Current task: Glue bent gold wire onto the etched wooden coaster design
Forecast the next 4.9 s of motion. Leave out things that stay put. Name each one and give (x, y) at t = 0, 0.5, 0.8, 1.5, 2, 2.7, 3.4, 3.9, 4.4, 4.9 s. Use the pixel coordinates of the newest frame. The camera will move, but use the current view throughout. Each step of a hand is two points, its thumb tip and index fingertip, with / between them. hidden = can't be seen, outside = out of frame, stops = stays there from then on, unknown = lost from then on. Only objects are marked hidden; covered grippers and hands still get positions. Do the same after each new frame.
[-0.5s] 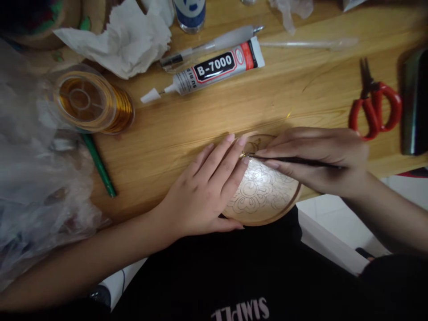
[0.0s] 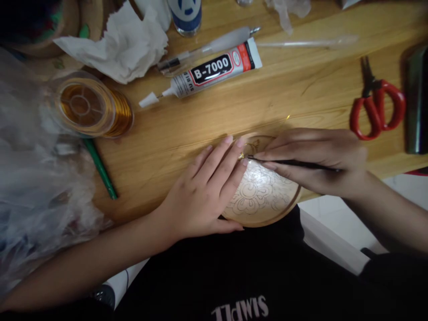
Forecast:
left hand: (247, 226)/(245, 161) (245, 234)/(245, 160) (239, 232)/(253, 167) (248, 240)/(243, 161) (253, 234)/(245, 161) (257, 229)/(246, 161) (255, 215)/(245, 162) (252, 212)/(243, 161) (251, 205)/(245, 161) (246, 200)/(245, 163)
right hand: (266, 172)/(255, 164) (267, 171)/(254, 167) (267, 173)/(255, 167) (266, 173)/(257, 168) (268, 173)/(258, 165) (268, 171)/(257, 166) (263, 166)/(253, 163) (263, 169)/(254, 151) (263, 170)/(255, 152) (261, 164)/(256, 159)

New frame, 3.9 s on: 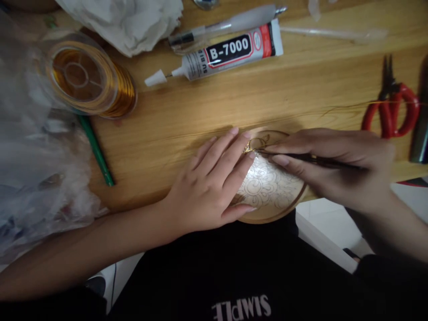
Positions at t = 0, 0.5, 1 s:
black tweezers: (311, 160) (310, 160) (306, 167)
left hand: (256, 208)/(251, 156) (254, 201)/(253, 156) (250, 196)/(252, 158)

